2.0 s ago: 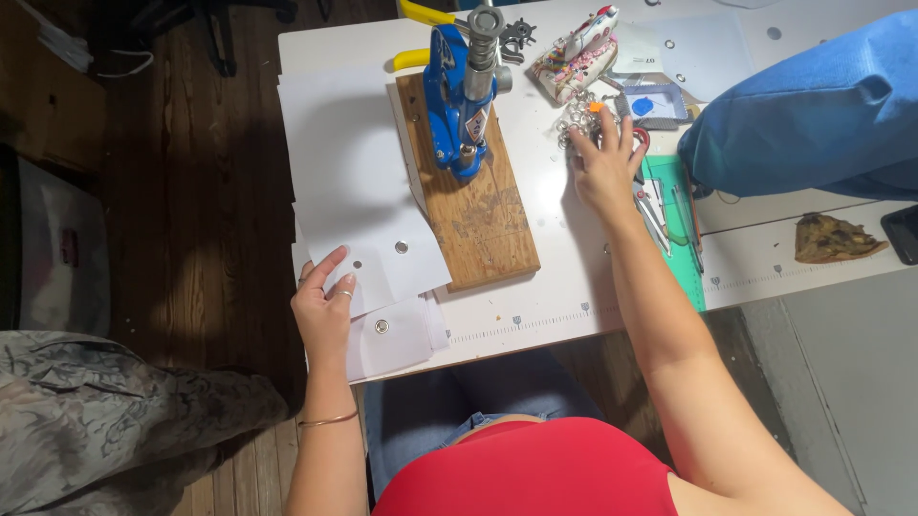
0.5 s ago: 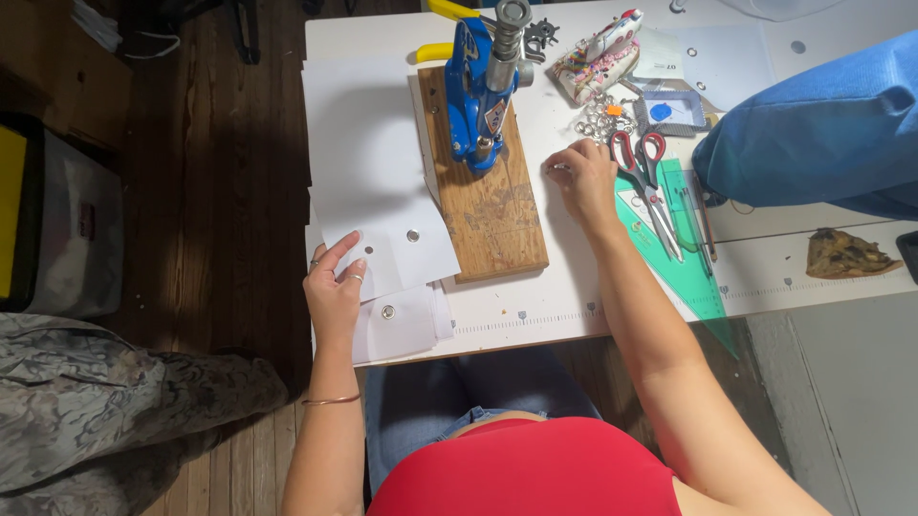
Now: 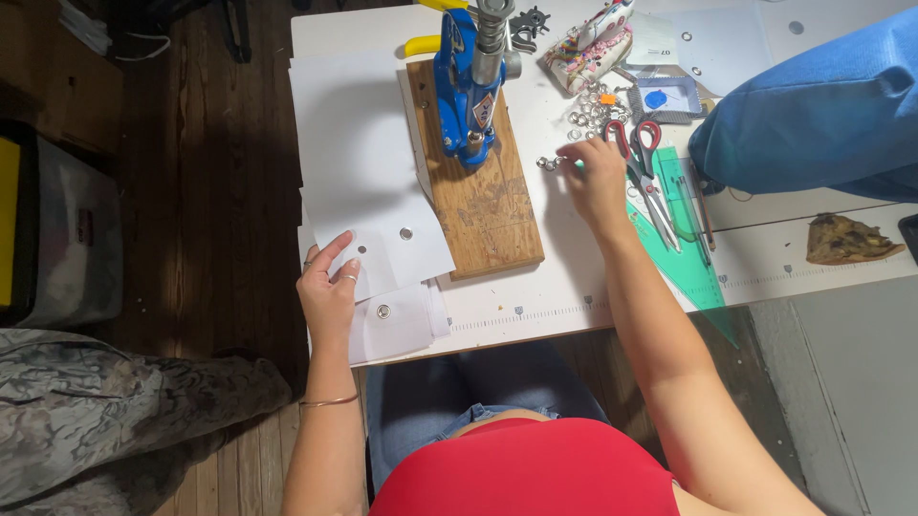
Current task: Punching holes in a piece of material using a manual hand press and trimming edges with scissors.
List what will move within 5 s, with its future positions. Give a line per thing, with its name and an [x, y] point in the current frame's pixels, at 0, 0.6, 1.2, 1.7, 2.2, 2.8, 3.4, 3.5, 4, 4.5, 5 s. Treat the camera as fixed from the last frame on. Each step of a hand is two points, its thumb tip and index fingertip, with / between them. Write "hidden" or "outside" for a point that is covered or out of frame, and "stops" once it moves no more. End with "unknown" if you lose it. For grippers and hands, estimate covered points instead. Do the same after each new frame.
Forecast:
white paper sheet with eyelets: [380, 215] [378, 215] [378, 216] [376, 215] [380, 193] [440, 177] [493, 134] stops
small silver eyelet: [558, 162] [540, 154] [475, 154] hidden hidden hidden hidden hidden hidden hidden hidden
thin silver washer ring: hidden hidden hidden hidden hidden hidden hidden hidden hidden [559, 196] [584, 306]
left hand: [355, 265]/[347, 235] [353, 263]/[346, 234] [352, 264]/[347, 237] [353, 261]/[344, 231] [362, 232]/[344, 194] [418, 216]/[398, 164] [470, 148]/[473, 123] [478, 148]/[472, 122] [481, 149]/[470, 130] stops
right hand: [564, 162]/[561, 159] [527, 152]/[540, 146] [466, 151]/[475, 130] [470, 198]/[499, 141] [485, 196]/[479, 180] [493, 183]/[493, 137] [540, 141]/[549, 90] [538, 143]/[548, 91] [609, 173]/[616, 155] [575, 211]/[558, 202] [580, 335]/[584, 310]

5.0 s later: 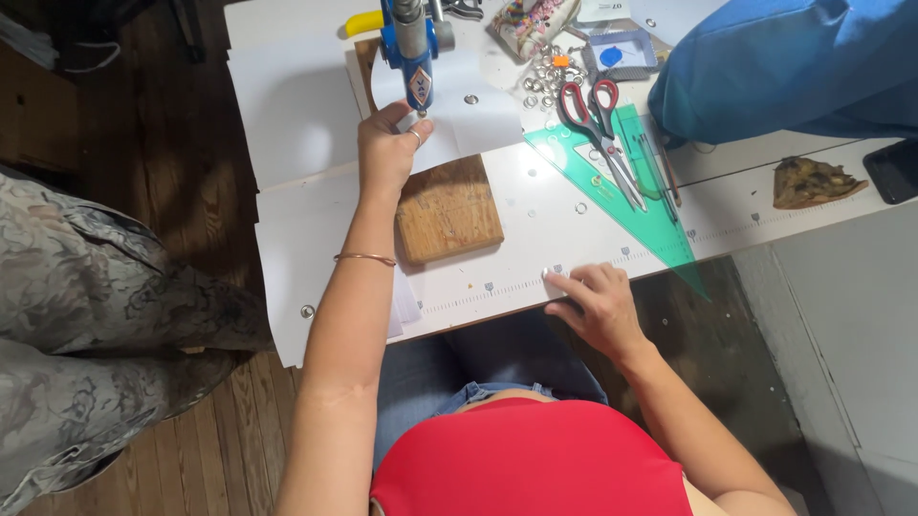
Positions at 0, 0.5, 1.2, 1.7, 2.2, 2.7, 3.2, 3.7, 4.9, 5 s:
white paper sheet with eyelets: [448, 109] [446, 107] [423, 100] [420, 102] [414, 103] [415, 107] [423, 115] [430, 109] stops
thin silver washer ring: [548, 274] [486, 141] [424, 114] [421, 120] [418, 119] [417, 119] hidden hidden hidden hidden
right hand: [547, 303]/[548, 278] [484, 145]/[484, 140] [426, 110]/[424, 105] [419, 124]/[416, 109] [418, 124]/[413, 108] [421, 124]/[422, 102] [453, 99]/[452, 67] outside outside outside

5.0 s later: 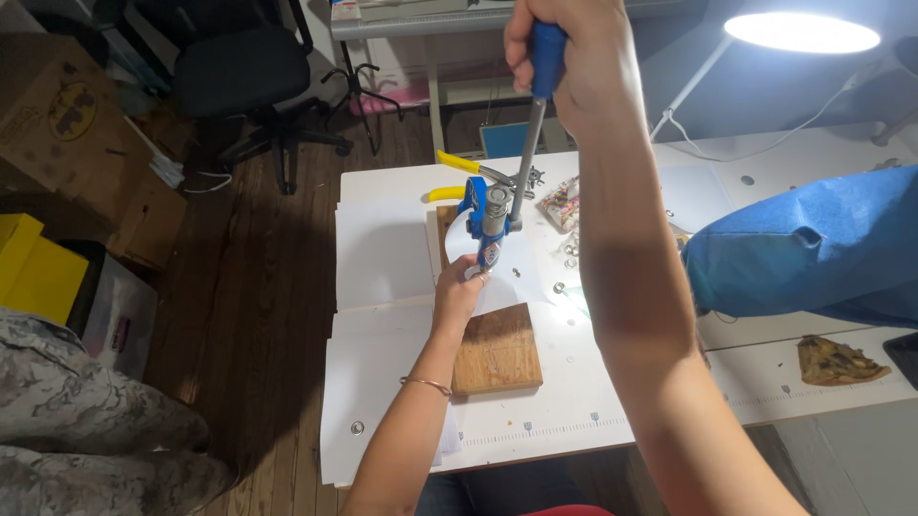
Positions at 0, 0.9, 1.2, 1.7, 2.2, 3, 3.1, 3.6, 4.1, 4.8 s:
white paper sheet with eyelets: [498, 267] [496, 267] [497, 266] [495, 263] [503, 266] [518, 272] [528, 278] [533, 287] [541, 289] [520, 363]
blue hand press on wooden base: [488, 249] [488, 251] [487, 249] [478, 240] [485, 252] [505, 255] [515, 265] [523, 266] [521, 273] [501, 288]
left hand: [483, 276]/[486, 264] [484, 280]/[488, 265] [485, 280]/[488, 265] [482, 280]/[484, 265] [486, 281]/[487, 267] [508, 289]/[509, 273] [518, 295]/[521, 278] [519, 309]/[517, 270] [514, 322]/[516, 277] [489, 406]/[482, 343]
right hand: [532, 6]/[517, 38] [581, 149]/[562, 171] [590, 219]/[572, 228] [599, 320]/[583, 324] [585, 330]/[575, 326] [524, 178]/[511, 158] [534, 186]/[527, 161] [587, 309]/[590, 289] [556, 349]/[564, 337] [561, 381]/[592, 326]

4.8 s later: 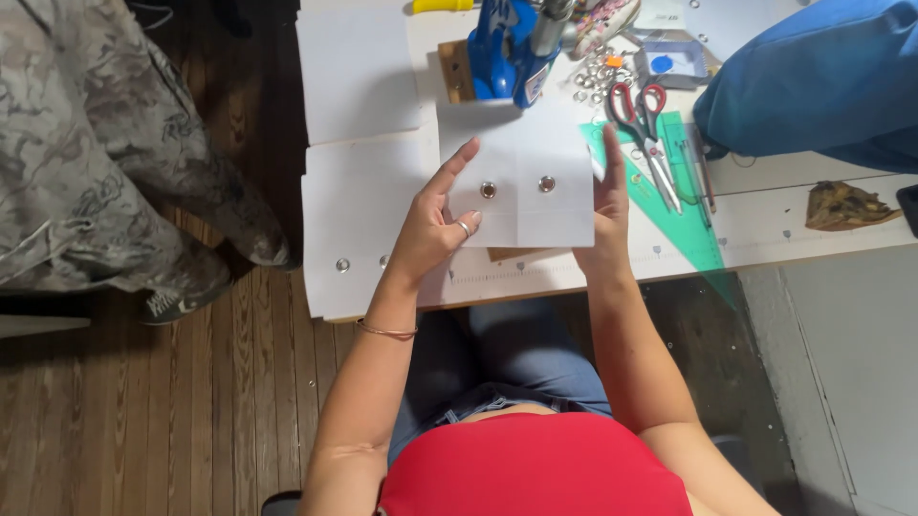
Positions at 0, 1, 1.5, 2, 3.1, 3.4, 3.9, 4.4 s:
white paper sheet with eyelets: [516, 181] [450, 225] [400, 221] [356, 226] [382, 216] stops
left hand: [480, 218]/[475, 148] [415, 176]/[432, 175] [437, 127]/[442, 118] [298, 162]/[300, 154] [343, 241]/[344, 209] [441, 212]/[443, 187] [586, 267]/[569, 243] [580, 283]/[567, 256]
right hand: [560, 199]/[603, 136] [579, 159]/[502, 161] [424, 207]/[422, 170] [410, 247]/[404, 214] [560, 144]/[552, 187] [629, 149]/[559, 123] [490, 159]/[489, 172] [545, 149]/[547, 186]

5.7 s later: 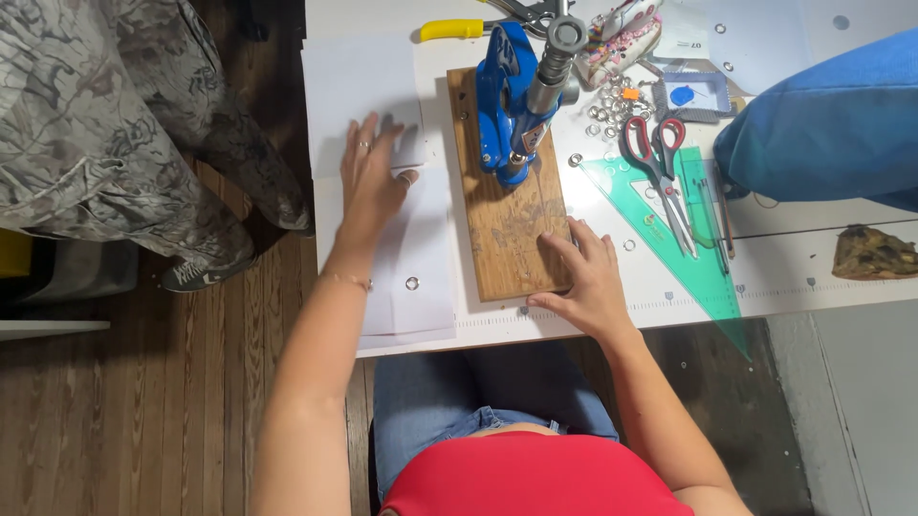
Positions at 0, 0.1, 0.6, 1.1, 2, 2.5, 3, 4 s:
plain white paper sheet: [361, 100] [361, 100] [362, 104] [362, 107] [371, 116] [371, 115] [377, 129] [490, 265]
left hand: [416, 175]/[405, 131] [419, 173]/[406, 119] [412, 166]/[413, 135] [428, 153]/[406, 127] [350, 98]/[323, 46] [345, 90]/[330, 60] [323, 54]/[319, 58] [400, 276]/[424, 243]
right hand: [522, 301]/[544, 233] [523, 301]/[543, 232] [522, 302]/[542, 231] [522, 304]/[543, 233] [531, 303]/[548, 236] [529, 305]/[547, 235] [565, 253]/[568, 220] [544, 298]/[523, 291]

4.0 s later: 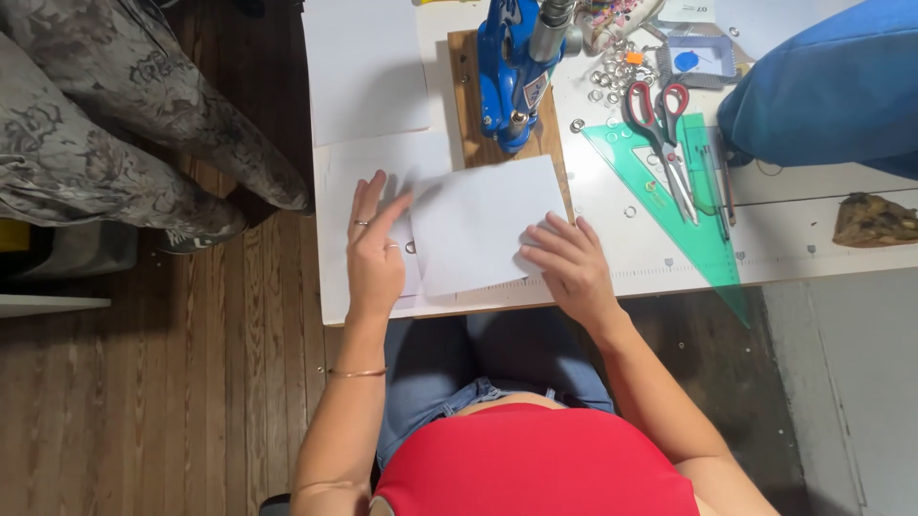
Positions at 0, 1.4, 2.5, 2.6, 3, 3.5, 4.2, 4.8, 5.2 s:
plain white paper sheet: [488, 226] [494, 192] [493, 193] [493, 196] [491, 194] [487, 198] [488, 201] stops
left hand: [397, 231]/[421, 197] [475, 189]/[472, 182] [470, 179]/[466, 184] [470, 180]/[464, 184] [470, 181]/[464, 183] [481, 179]/[491, 163] [479, 227]/[511, 192] [477, 241]/[516, 206] [477, 241]/[512, 210]
right hand: [541, 257]/[519, 249] [550, 206]/[556, 199] [541, 198]/[544, 206] [540, 198]/[543, 206] [537, 202]/[543, 210] [538, 214]/[543, 210] [511, 255]/[504, 228] [584, 237]/[567, 226] [574, 239]/[569, 225]

